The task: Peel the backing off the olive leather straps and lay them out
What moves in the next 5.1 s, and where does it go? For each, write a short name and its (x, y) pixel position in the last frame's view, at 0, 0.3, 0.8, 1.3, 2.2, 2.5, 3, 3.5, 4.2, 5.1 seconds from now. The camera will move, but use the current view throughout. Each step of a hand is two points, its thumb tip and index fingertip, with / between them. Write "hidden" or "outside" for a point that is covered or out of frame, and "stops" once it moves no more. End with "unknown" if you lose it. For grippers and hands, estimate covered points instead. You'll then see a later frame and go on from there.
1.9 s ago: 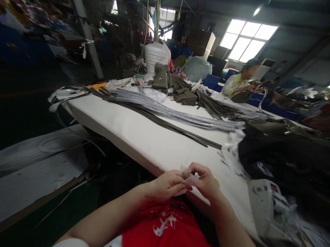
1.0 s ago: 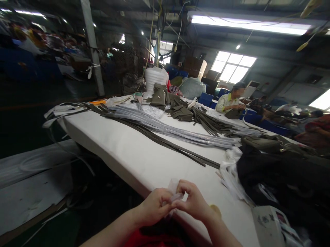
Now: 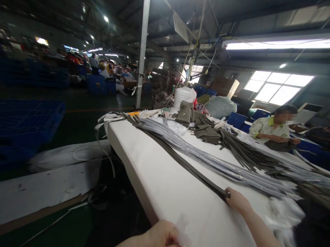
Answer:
translucent plastic sleeve: (182, 231) (183, 235) (184, 244) outside outside outside outside outside outside outside
bunch of olive leather straps: (174, 156) (177, 157) (185, 166) (200, 181) (204, 196) (207, 196) (210, 192) (213, 196) (215, 196) (226, 203)
left hand: outside outside outside outside outside outside outside outside outside outside/(199, 232)
right hand: (230, 199)/(225, 195) (231, 200)/(229, 197) (248, 218)/(258, 227) (288, 211)/(281, 215) (281, 238)/(269, 233) (248, 230)/(239, 225) (232, 228)/(214, 238) (225, 238)/(214, 237) outside (218, 242)/(212, 232)

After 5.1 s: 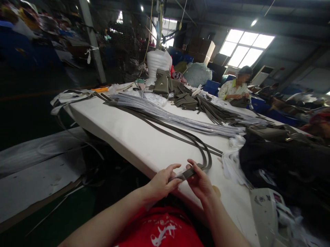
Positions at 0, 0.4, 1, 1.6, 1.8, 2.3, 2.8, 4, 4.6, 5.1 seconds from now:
translucent plastic sleeve: (160, 194) (161, 201) (157, 198) (160, 192) (163, 193) (164, 195) (161, 199) (165, 192) (180, 182) (202, 176)
bunch of olive leather straps: (199, 143) (204, 147) (208, 150) (217, 150) (205, 153) (195, 161) (187, 169) (192, 160) (205, 155) (234, 137)
left hand: (181, 180)/(182, 167) (184, 177)/(186, 189) (181, 173)/(179, 186) (176, 175)/(172, 188) (181, 169)/(180, 181) (181, 171)/(179, 185) (179, 171)/(177, 185) (195, 148)/(193, 165) (212, 140)/(209, 157) (251, 112)/(238, 142)
right hand: (194, 166)/(190, 164) (197, 157)/(186, 166) (206, 146)/(197, 147) (215, 143)/(210, 140) (192, 152)/(182, 152) (192, 152)/(180, 155) (193, 151)/(182, 152) (192, 137)/(181, 139) (209, 128)/(193, 133) (256, 87)/(211, 114)

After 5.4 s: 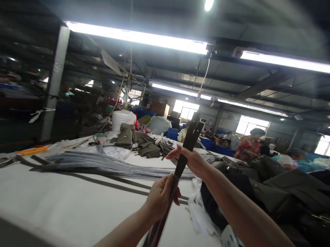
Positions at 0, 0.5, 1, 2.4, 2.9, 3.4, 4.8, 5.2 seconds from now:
translucent plastic sleeve: (157, 228) (152, 232) (155, 225) (155, 201) (172, 184) (143, 162) hidden hidden
bunch of olive leather straps: (174, 185) (172, 191) (171, 191) (157, 195) (172, 184) (143, 162) hidden hidden
left hand: (173, 173)/(178, 186) (179, 169)/(181, 182) (181, 162)/(181, 178) (169, 140)/(177, 148) outside (73, 141)/(74, 140) (118, 222)/(113, 212) (117, 223)/(114, 212)
right hand: (179, 144)/(168, 157) (185, 140)/(181, 148) (197, 125)/(183, 144) (142, 202)/(143, 215) unknown

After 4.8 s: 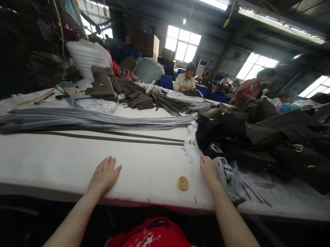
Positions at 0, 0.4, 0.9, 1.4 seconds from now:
right hand: (202, 161)/(200, 158) (203, 158)/(202, 158) (203, 153)/(203, 156) (204, 154)/(203, 159)

